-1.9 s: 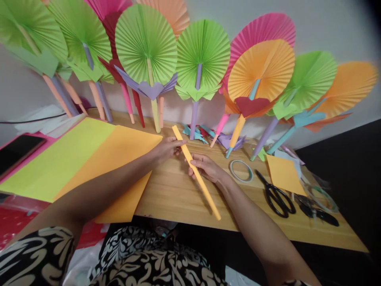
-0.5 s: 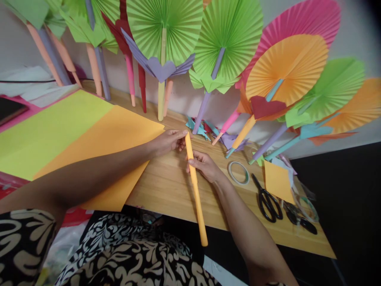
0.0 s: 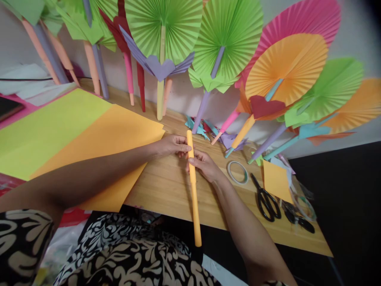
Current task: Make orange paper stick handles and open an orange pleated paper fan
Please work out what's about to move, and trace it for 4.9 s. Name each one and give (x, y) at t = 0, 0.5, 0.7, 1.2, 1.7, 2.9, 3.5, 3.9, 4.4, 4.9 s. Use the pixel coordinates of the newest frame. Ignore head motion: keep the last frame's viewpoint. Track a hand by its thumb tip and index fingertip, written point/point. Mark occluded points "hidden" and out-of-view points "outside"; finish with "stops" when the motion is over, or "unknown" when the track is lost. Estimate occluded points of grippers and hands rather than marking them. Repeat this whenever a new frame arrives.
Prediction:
orange rolled paper stick handle: (193, 185) (196, 186) (198, 179) (192, 166) (192, 163) (189, 145) (176, 127) (166, 115) (168, 114) (169, 113)
left hand: (193, 150)/(189, 151) (190, 138)/(188, 142) (188, 135)/(184, 140) (181, 120)/(175, 127) (189, 132)/(186, 135) (184, 128)/(186, 128) (170, 102)/(169, 117) (155, 89)/(165, 102) (156, 89)/(167, 101) (166, 100)/(172, 105)

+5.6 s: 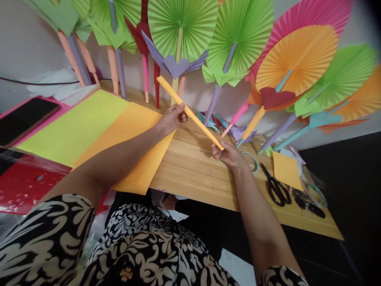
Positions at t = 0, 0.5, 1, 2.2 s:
left hand: (186, 99)/(186, 110) (185, 101)/(189, 108) (186, 101)/(189, 108) (191, 108)/(193, 109)
right hand: (218, 141)/(213, 147) (216, 147)/(206, 145) (216, 148)/(206, 145) (211, 150)/(203, 145)

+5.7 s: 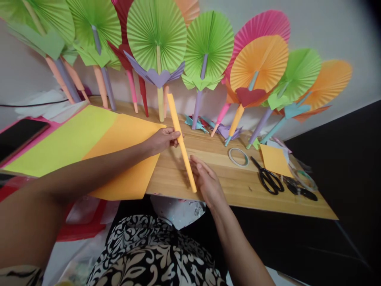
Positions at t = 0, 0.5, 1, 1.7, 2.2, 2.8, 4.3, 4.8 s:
orange rolled paper stick handle: (182, 143) (179, 140) (175, 138) (173, 145) (173, 148) (175, 146) (178, 149) (176, 150)
left hand: (184, 132)/(180, 138) (182, 141)/(184, 140) (175, 129)/(178, 130) (164, 111)/(167, 116) (158, 106)/(164, 117) (172, 124)/(172, 128) (178, 141)/(174, 143) (173, 134)/(171, 141)
right hand: (198, 162)/(192, 157) (184, 162)/(179, 164) (183, 164)/(176, 165) (184, 173)/(180, 168) (184, 177)/(180, 169) (185, 176)/(181, 170) (202, 194)/(198, 180) unknown

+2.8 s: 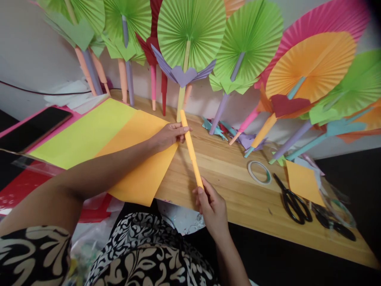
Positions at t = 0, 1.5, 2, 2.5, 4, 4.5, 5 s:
left hand: (191, 127)/(191, 132) (196, 147)/(191, 149) (193, 140)/(188, 146) (192, 141)/(187, 146) (191, 141)/(187, 146) (191, 140)/(187, 145) (195, 140)/(191, 145)
right hand: (199, 187)/(194, 178) (217, 212)/(213, 194) unknown

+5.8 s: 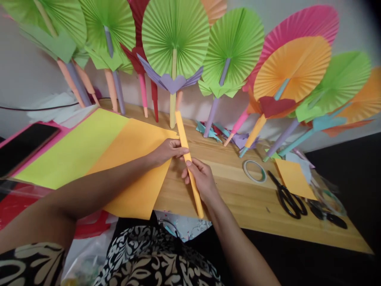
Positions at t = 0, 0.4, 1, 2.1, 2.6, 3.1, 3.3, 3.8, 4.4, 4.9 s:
orange rolled paper stick handle: (189, 163) (189, 163) (190, 171) (187, 197) (191, 189) (192, 182) (192, 182) (196, 183) (191, 180) (190, 174)
left hand: (191, 151)/(186, 153) (175, 121)/(175, 134) (182, 135)/(187, 138) (190, 147)/(178, 154) (184, 136)/(177, 146) (181, 133)/(175, 142) (184, 135)/(180, 143) (189, 146)/(189, 149) (185, 134)/(181, 148) (186, 134)/(186, 142)
right hand: (185, 160)/(178, 161) (186, 162)/(178, 164) (184, 166)/(180, 169) (178, 151)/(174, 162) (184, 172)/(178, 178) (190, 178)/(181, 178) (189, 176)/(182, 178) (193, 172)/(184, 179) (197, 176)/(180, 177) (190, 186)/(184, 181)

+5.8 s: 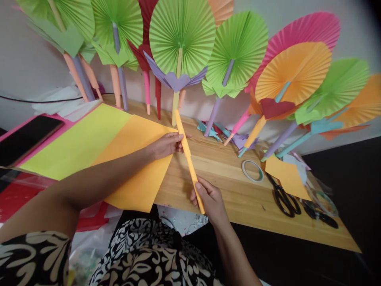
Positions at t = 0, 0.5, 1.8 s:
orange rolled paper stick handle: (189, 160) (189, 158) (193, 187)
left hand: (186, 135)/(189, 139) (185, 137)/(191, 138) (191, 145)/(187, 149)

